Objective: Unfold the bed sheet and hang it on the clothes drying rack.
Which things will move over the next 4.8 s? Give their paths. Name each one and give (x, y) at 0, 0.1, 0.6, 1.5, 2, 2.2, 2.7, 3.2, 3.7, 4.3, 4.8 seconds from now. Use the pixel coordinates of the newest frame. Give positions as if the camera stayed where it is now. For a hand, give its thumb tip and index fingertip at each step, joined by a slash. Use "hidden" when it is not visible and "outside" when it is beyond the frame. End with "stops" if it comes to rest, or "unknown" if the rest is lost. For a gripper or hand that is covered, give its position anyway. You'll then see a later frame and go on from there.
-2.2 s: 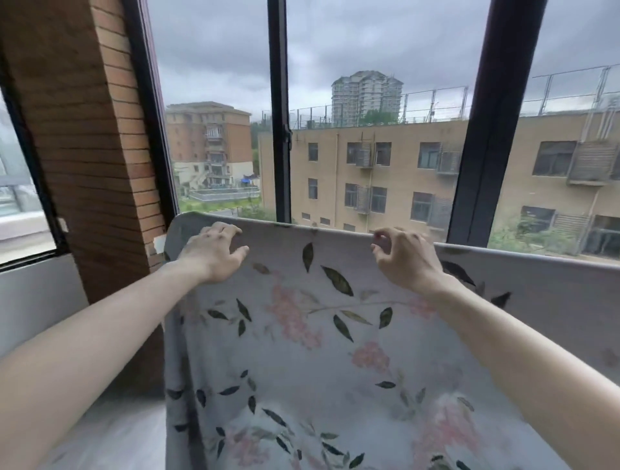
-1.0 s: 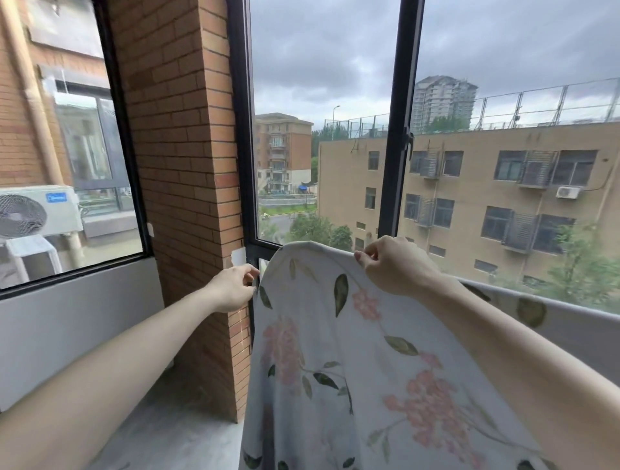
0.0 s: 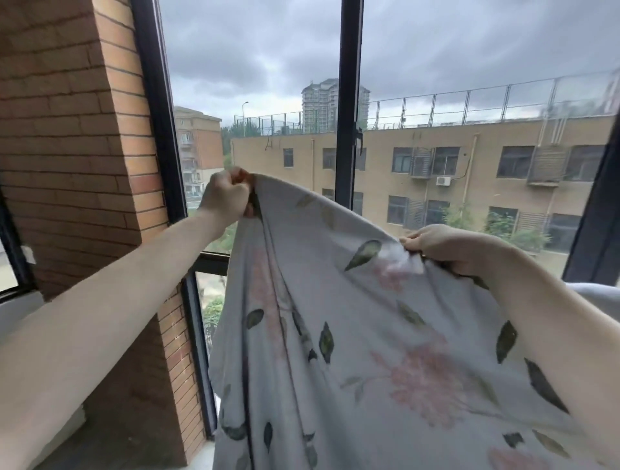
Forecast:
floral bed sheet: (373, 344) (368, 333) (388, 352) (363, 369) (355, 401) (351, 406) (337, 375) (356, 308) (401, 349) (393, 355) (376, 364)
left hand: (242, 185)/(255, 187) (259, 157)/(275, 154) (322, 242)/(315, 247) (317, 244)/(290, 259) (234, 345)/(234, 348) (227, 342)/(228, 349) (219, 244)/(229, 247) (285, 103)/(295, 107) (358, 214)/(358, 221) (330, 240)/(311, 264) (323, 242)/(296, 262)
right hand: (401, 243)/(395, 259) (406, 248)/(402, 260) (426, 270)/(430, 278) (323, 249)/(332, 265) (314, 247)/(337, 270) (318, 250)/(341, 274) (340, 240)/(354, 268) (432, 203)/(432, 227) (444, 254)/(453, 264) (450, 271)/(453, 280) (329, 248)/(338, 265)

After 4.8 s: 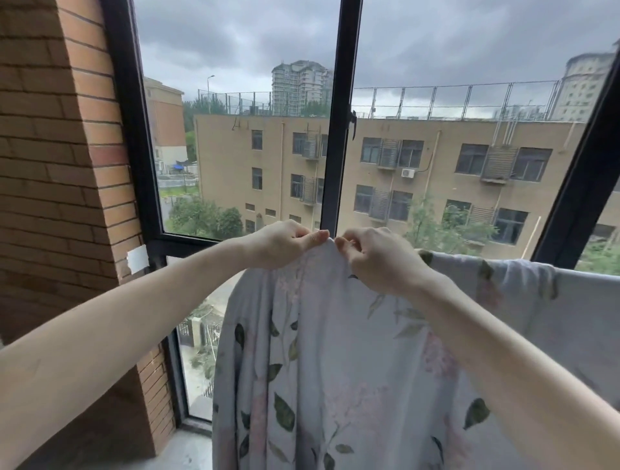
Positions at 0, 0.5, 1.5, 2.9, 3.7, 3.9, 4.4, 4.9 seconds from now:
floral bed sheet: (387, 359) (377, 378) (360, 326) (382, 371) (368, 417) (366, 411) (350, 355) (394, 349)
left hand: (330, 233)/(298, 252) (226, 318)/(226, 326) (285, 76)/(292, 86) (285, 252)/(286, 253) (227, 324)/(227, 328) (212, 288)/(219, 295) (267, 104)/(280, 108) (341, 194)/(344, 201)
right hand: (338, 239)/(346, 257) (338, 238)/(355, 263) (388, 223)/(393, 250) (395, 204)/(394, 222) (320, 248)/(320, 245) (323, 245)/(321, 246) (368, 222)/(373, 244) (481, 231)/(474, 241)

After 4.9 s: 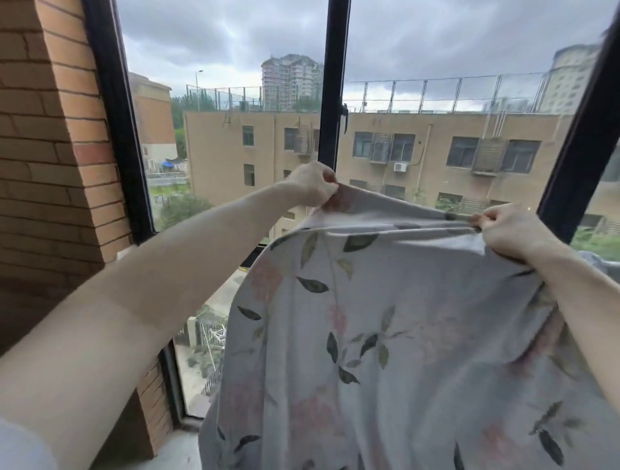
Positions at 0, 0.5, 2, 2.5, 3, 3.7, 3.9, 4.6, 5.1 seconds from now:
floral bed sheet: (392, 339) (405, 346) (450, 436) (479, 439) (547, 460) (543, 442) (514, 423) (548, 416) outside
left hand: (337, 186)/(339, 192) (348, 215)/(339, 239) (350, 274)/(309, 278) (352, 271)/(330, 273) (381, 271)/(376, 255) (487, 284)/(490, 271) (472, 280)/(473, 263) (460, 281)/(463, 274) (562, 298)/(552, 278)
right hand: (476, 220)/(470, 230) (449, 237)/(454, 250) (536, 252)/(582, 305) (538, 258)/(551, 287) outside/(615, 266) outside outside outside outside

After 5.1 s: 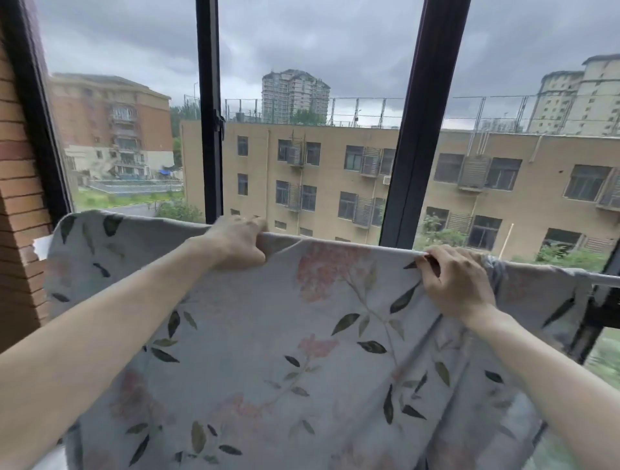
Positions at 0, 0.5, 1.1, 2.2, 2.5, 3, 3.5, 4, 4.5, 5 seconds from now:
floral bed sheet: (305, 349) (357, 357) (395, 359) (600, 419) outside outside outside outside outside outside
left hand: (256, 254)/(264, 242) (385, 278)/(386, 259) (479, 289)/(479, 268) outside/(606, 269) outside/(606, 273) outside/(610, 277) outside outside/(619, 283) outside outside
right hand: (422, 253)/(424, 259) (502, 260)/(510, 278) (529, 269)/(520, 275) outside outside outside outside outside outside outside

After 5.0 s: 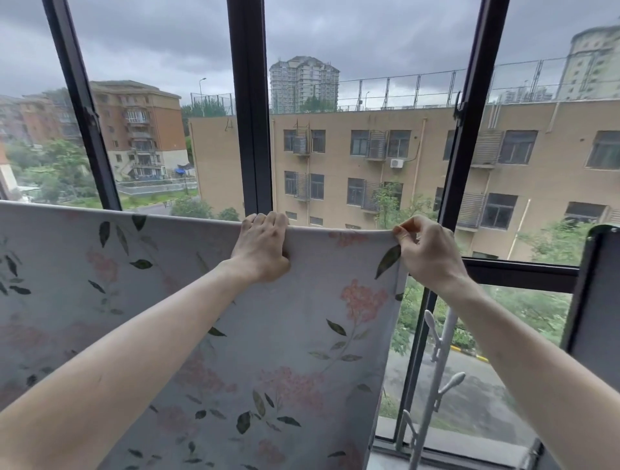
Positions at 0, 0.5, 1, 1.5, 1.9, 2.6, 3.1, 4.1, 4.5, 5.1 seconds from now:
floral bed sheet: (218, 339) (201, 339) (53, 340) (53, 340) (53, 340) outside (11, 268) (19, 248) (78, 271) (17, 265)
left hand: (278, 255)/(282, 235) (231, 267)/(242, 226) outside outside outside outside outside outside outside outside
right hand: (398, 226)/(398, 233) (306, 259)/(301, 245) (69, 283)/(59, 266) outside outside outside outside unknown

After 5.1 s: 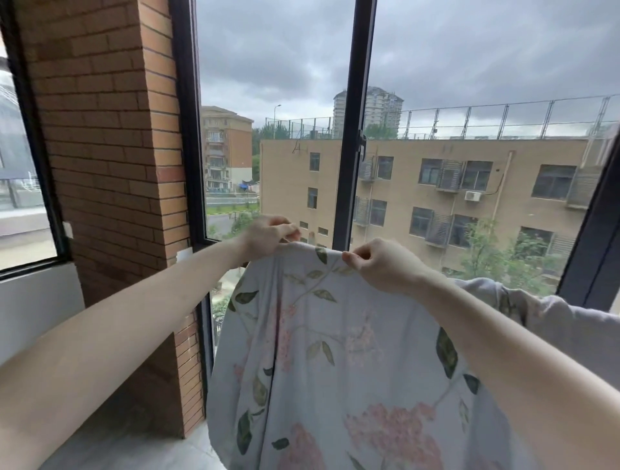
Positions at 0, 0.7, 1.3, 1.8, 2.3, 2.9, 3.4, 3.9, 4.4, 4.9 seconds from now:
floral bed sheet: (378, 359) (370, 345) (391, 357) (379, 364) (388, 372) (397, 376) (410, 388) (448, 402) (457, 410) (503, 434)
left hand: (291, 228)/(296, 239) (232, 203)/(242, 202) (322, 251)/(324, 251) (309, 237)/(291, 259) (313, 237)/(291, 260) (323, 239)/(286, 259) (381, 260)/(355, 282) (408, 262)/(369, 280) (403, 258)/(364, 278) (572, 300)/(544, 313)
right hand: (345, 251)/(364, 278) (373, 236)/(365, 257) (429, 269)/(430, 276) (382, 254)/(376, 255) (366, 256)/(393, 286) (441, 261)/(488, 301) (420, 264)/(460, 304) (523, 277)/(572, 329) outside outside

